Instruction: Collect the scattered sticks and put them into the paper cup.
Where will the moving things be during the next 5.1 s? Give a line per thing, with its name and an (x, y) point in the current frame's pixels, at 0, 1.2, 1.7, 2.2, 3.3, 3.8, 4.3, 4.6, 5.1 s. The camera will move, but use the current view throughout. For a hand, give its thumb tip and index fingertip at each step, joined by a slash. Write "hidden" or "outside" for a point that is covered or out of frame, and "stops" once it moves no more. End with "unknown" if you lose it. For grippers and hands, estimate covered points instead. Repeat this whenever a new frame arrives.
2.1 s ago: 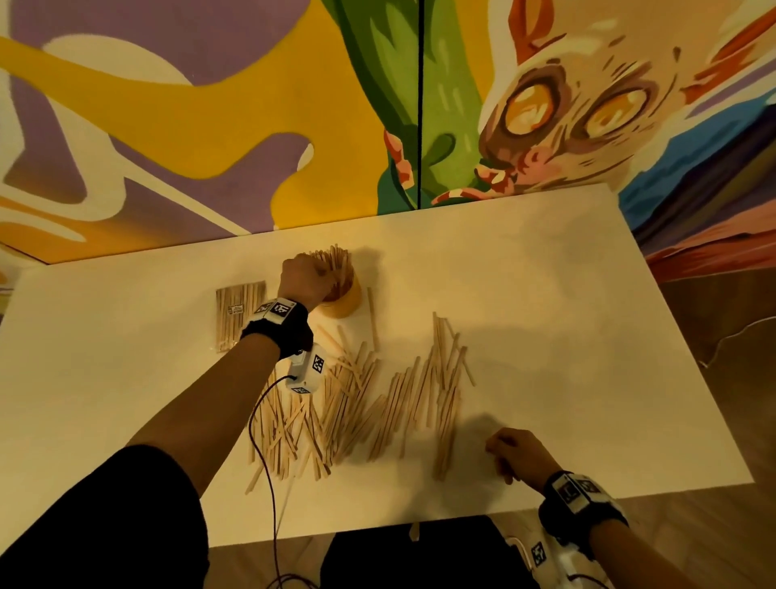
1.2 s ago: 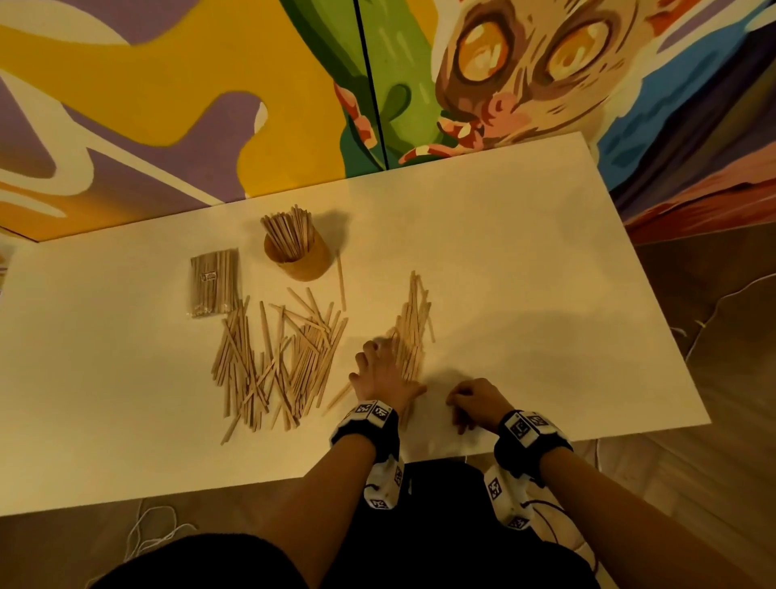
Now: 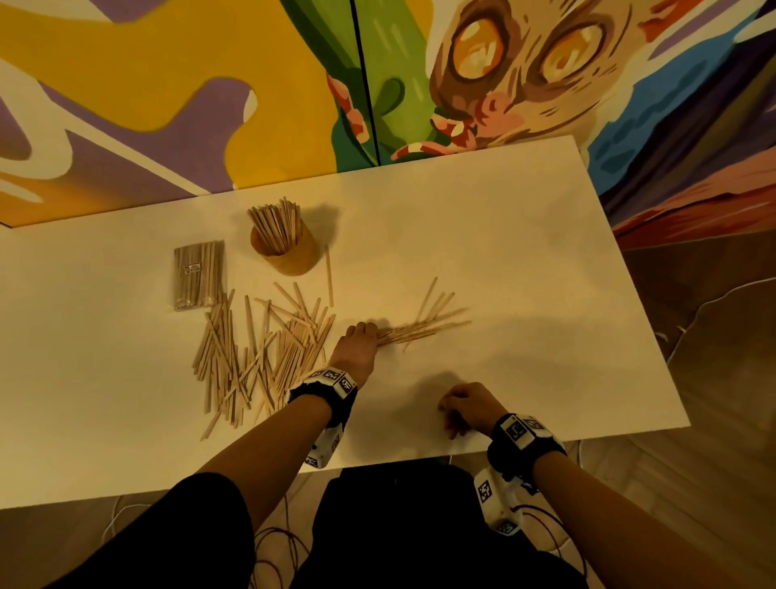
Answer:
bunch of wooden sticks: (394, 334) (368, 330) (393, 336) (394, 354) (404, 349) (390, 357) (396, 362) (389, 365) (387, 370)
left hand: (366, 351)/(369, 333) (372, 339)/(380, 342) (405, 341)/(403, 345) (422, 356)/(422, 357) (412, 366)/(414, 327) (380, 345)/(384, 365) (390, 348)/(376, 381) (379, 346)/(368, 381) (360, 357)/(366, 378)
right hand: (446, 405)/(442, 415) (422, 323)/(417, 336) (440, 309)/(431, 312) (408, 322)/(411, 335) (411, 346)/(410, 343) (416, 349)/(415, 347) (407, 354)/(402, 351) (404, 358)/(401, 355) (407, 362)/(405, 359)

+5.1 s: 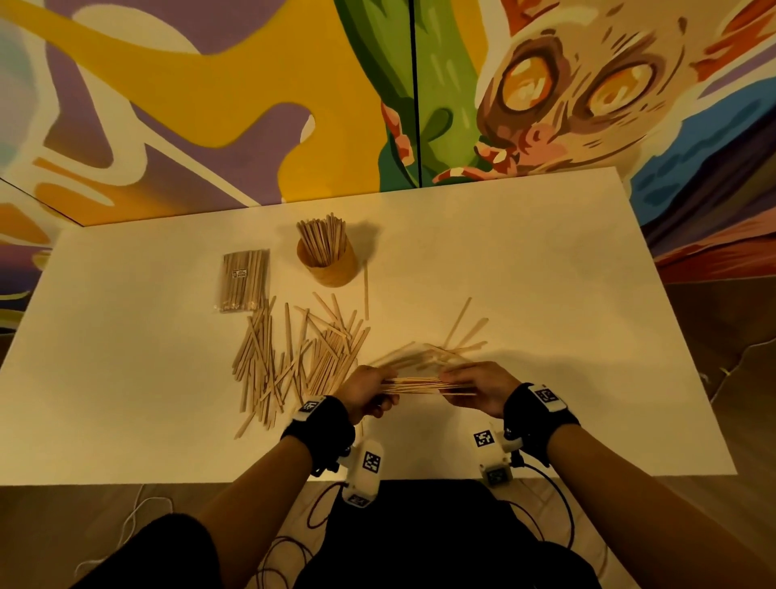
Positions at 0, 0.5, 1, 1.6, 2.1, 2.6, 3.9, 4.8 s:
bunch of wooden sticks: (418, 386) (428, 389) (428, 385) (428, 384) (425, 391) (376, 390) (320, 349) (325, 233)
left hand: (394, 371)/(399, 392) (408, 377)/(423, 391) (413, 370)/(420, 383) (415, 367)/(426, 380) (422, 369)/(442, 394) (396, 373)/(406, 379) (329, 345)/(336, 345) (337, 239)/(331, 245)
right hand: (440, 379)/(438, 377) (447, 370)/(443, 382) (440, 353)/(441, 372) (434, 354)/(434, 372) (431, 353)/(447, 376) (371, 342)/(396, 355) (301, 310)/(313, 318) (418, 369)/(415, 386)

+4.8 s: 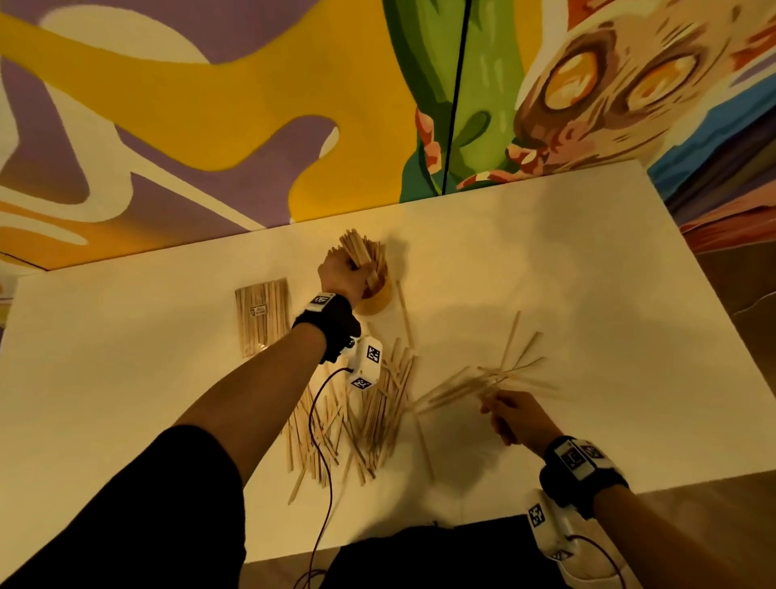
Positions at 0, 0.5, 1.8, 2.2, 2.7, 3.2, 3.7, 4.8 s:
bunch of wooden sticks: hidden hidden hidden (375, 414) (380, 395) (378, 393) (379, 390) (379, 385)
left hand: (377, 264)/(368, 270) (389, 275)/(373, 294) (391, 272)/(402, 242) (389, 374)/(379, 356) (397, 402)/(372, 366) (391, 383)/(363, 381) (376, 392)/(369, 381) (373, 366)/(379, 369)
right hand: (485, 398)/(485, 418) (498, 411)/(498, 427) (504, 409)/(501, 427) (504, 416)/(501, 433) (499, 414)/(504, 433) (497, 415)/(504, 433) (498, 415)/(504, 434) (439, 396)/(442, 417)

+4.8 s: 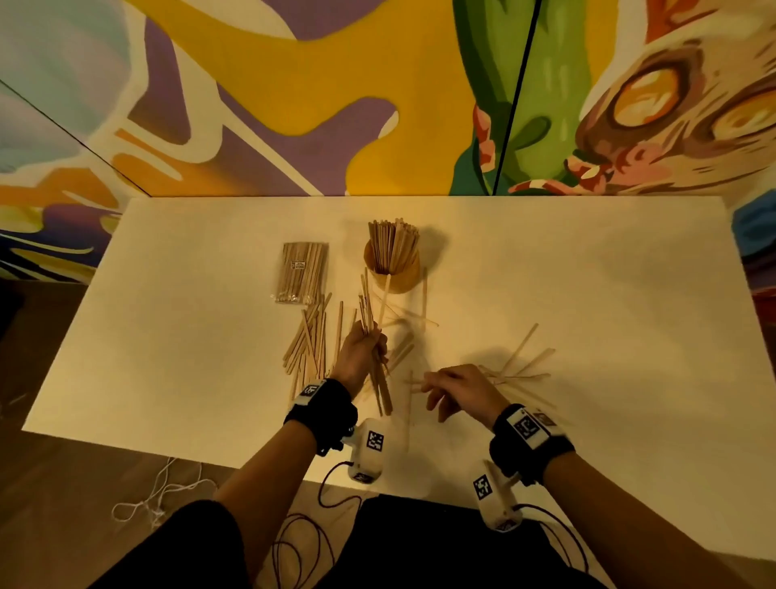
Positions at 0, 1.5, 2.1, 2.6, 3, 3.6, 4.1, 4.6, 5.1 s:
bunch of wooden sticks: (375, 349) (361, 356) (367, 355) (361, 333) (364, 325) (377, 365) (370, 372) (376, 366) (372, 347)
left hand: (376, 333)/(379, 336) (381, 343)/(375, 357) (394, 352)/(386, 368) (381, 304)/(370, 332) (383, 310)/(372, 341) (400, 373)/(391, 381) (402, 377)/(393, 386) (393, 358)/(405, 366) (361, 337)/(388, 356)
right hand: (427, 374)/(425, 394) (400, 318)/(402, 329) (407, 311)/(397, 338) (374, 342)/(363, 388) (378, 337)/(359, 373) (407, 303)/(396, 326) (373, 342)/(385, 353) (386, 331)/(398, 345) (381, 310)/(396, 326)

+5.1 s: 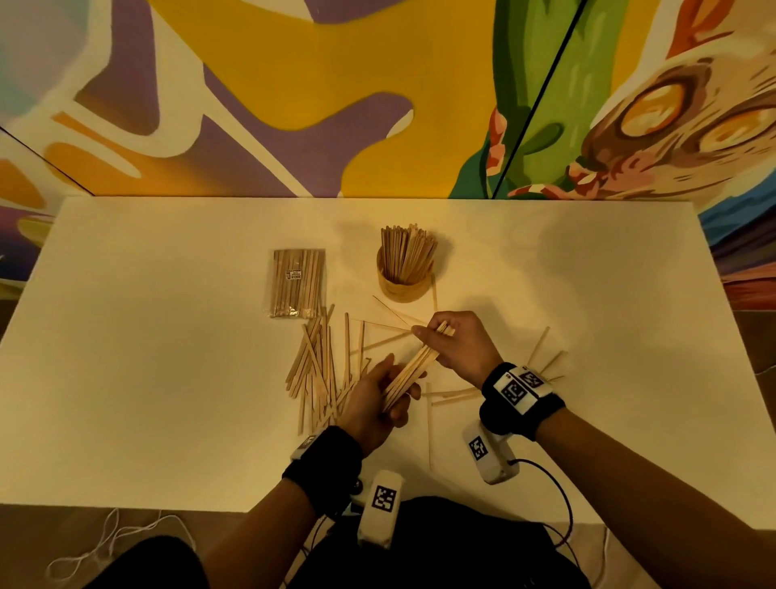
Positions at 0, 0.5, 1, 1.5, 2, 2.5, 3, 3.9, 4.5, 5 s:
bunch of wooden sticks: (413, 368) (426, 383) (425, 392) (404, 308) (351, 251) (407, 246) (408, 215) (418, 249) hidden hidden
left hand: (392, 356)/(424, 375) (439, 376)/(443, 391) (436, 381)/(450, 381) (412, 307)/(416, 311) (361, 256)/(354, 260) (415, 244)/(408, 259) (411, 207)/(417, 215) (424, 248)/(420, 246) (447, 224)/(450, 208) (428, 245)/(444, 227)
right hand: (415, 326)/(433, 342) (418, 334)/(431, 348) (408, 352)/(424, 361) (467, 289)/(456, 314) (503, 398)/(517, 423) (535, 417)/(549, 443) (537, 412)/(549, 441) stops

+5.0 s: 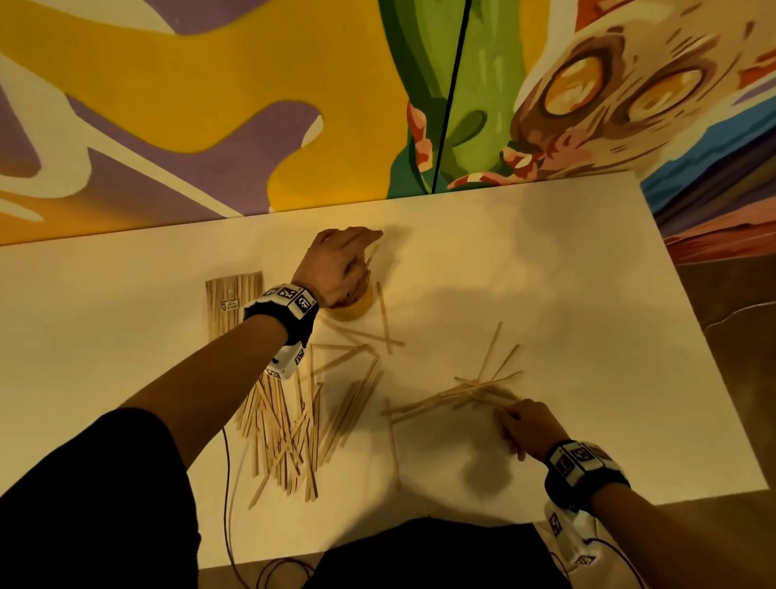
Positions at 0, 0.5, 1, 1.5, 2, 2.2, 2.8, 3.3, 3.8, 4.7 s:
bunch of wooden sticks: hidden hidden (255, 408) (252, 413) (273, 399) (274, 394) (253, 402) (301, 400) (333, 383) (359, 411)
left hand: (360, 259)/(376, 236) (353, 256)/(358, 242) (275, 471)/(283, 467) (270, 399)/(245, 400) (281, 399)/(267, 389) (278, 392)/(272, 382) (263, 377)/(269, 384) (309, 368)/(316, 369) (347, 368)/(354, 369) (376, 404)/(388, 411)
right hand: (499, 409)/(508, 441) (499, 418)/(506, 445) (496, 428)/(501, 449) (486, 428)/(493, 455) (487, 424)/(493, 454) (486, 425)/(492, 453) (476, 427)/(481, 456) (384, 428)/(386, 456) (382, 390)/(364, 438) (390, 260)/(373, 268)

